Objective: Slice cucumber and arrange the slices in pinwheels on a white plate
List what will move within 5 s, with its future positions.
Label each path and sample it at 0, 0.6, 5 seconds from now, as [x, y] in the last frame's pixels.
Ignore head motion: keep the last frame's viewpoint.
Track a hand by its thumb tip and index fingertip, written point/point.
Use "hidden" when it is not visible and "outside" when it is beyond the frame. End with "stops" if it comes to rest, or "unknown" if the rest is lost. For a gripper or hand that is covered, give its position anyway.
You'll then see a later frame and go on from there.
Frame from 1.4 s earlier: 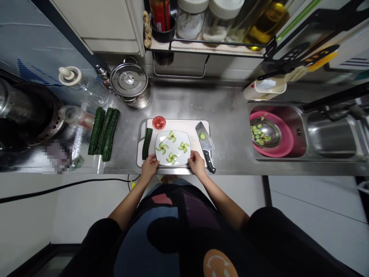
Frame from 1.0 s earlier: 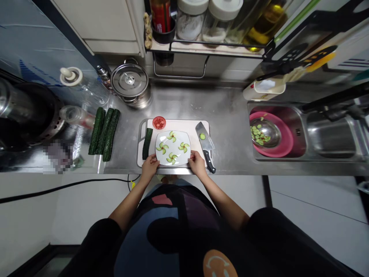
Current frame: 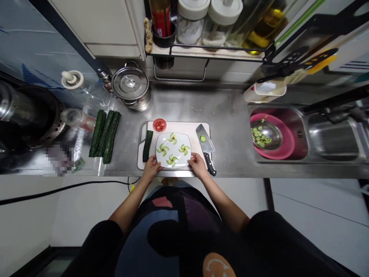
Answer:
white square plate: [174, 150] [186, 145] hidden
bunch of cucumber half-slices: [174, 149] [185, 145] hidden
left hand: [162, 162]/[158, 155] [172, 155]/[168, 149] [155, 150]/[155, 151]
right hand: [188, 160]/[189, 155] [195, 156]/[196, 150] unknown

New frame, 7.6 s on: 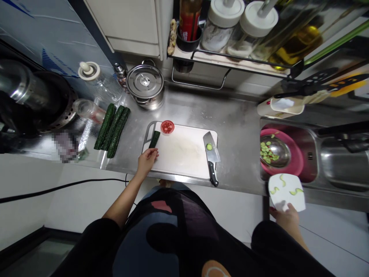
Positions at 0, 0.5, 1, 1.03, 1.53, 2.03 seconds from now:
bunch of cucumber half-slices: hidden [296, 190] [288, 186] [288, 186] [285, 183] [284, 182]

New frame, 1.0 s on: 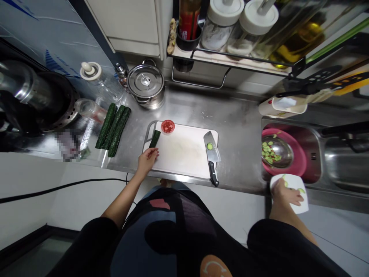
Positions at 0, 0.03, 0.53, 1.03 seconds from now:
right hand: [277, 179]/[293, 189] [278, 178]/[295, 189] [280, 184]/[284, 184] [278, 179]/[282, 177]

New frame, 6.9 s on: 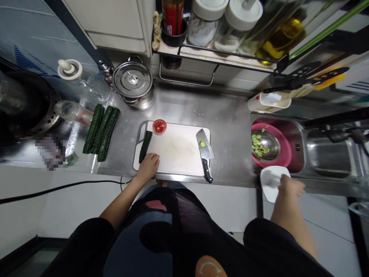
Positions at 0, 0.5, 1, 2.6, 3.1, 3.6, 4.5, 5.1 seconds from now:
white square plate: [275, 183] [269, 168] [265, 155] [178, 110] stops
round cucumber slice: [202, 144] [202, 144] [202, 144] [202, 144] [202, 144] [202, 144] [195, 143] [191, 143]
left hand: [157, 161]/[161, 158] [156, 161]/[160, 158] [156, 161]/[160, 159] [156, 161]/[160, 159] [149, 145]/[150, 142] [147, 144]/[144, 138] [150, 145]/[148, 139] [179, 148]/[181, 147]

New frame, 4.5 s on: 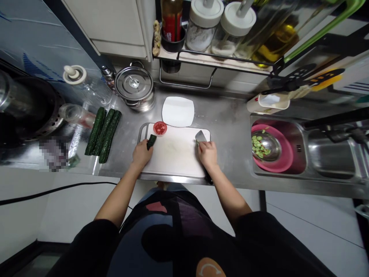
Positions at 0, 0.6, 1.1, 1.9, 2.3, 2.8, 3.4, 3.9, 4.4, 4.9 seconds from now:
partly cut cucumber: [150, 143] [150, 143] [150, 143] [150, 143] [156, 148] [162, 155] [166, 156] [166, 152] stops
black-handled kitchen knife: [202, 143] [205, 152] [209, 154] [206, 164] [180, 158] [176, 156] [176, 155] [175, 161] stops
left hand: [150, 147]/[148, 141] [180, 150]/[181, 149] [203, 147]/[202, 149] [171, 141]/[170, 134] [155, 151]/[157, 144] [161, 160]/[164, 153] [164, 159]/[168, 153] stops
right hand: [199, 145]/[196, 146] [205, 166]/[207, 160] [207, 169]/[209, 161] [205, 175]/[204, 170] [185, 172]/[179, 166] [183, 171]/[178, 163] [184, 168]/[180, 165] [185, 178]/[180, 173] stops

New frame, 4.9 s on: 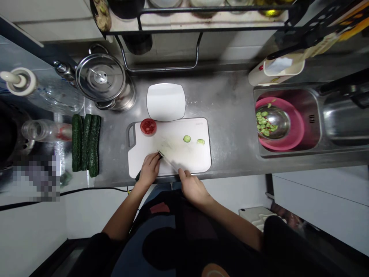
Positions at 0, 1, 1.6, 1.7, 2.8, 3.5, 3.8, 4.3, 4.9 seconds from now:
black-handled kitchen knife: [171, 163] [170, 162] [167, 159] [166, 158] [172, 165] [170, 161] [166, 159] [168, 156] [170, 163]
right hand: [187, 179]/[179, 177] [186, 176]/[177, 176] [181, 170]/[174, 170] [181, 169]/[173, 169] [186, 179]/[178, 178] [184, 175]/[176, 175] [181, 171]/[173, 170] [182, 172]/[175, 167] [186, 178]/[177, 177]

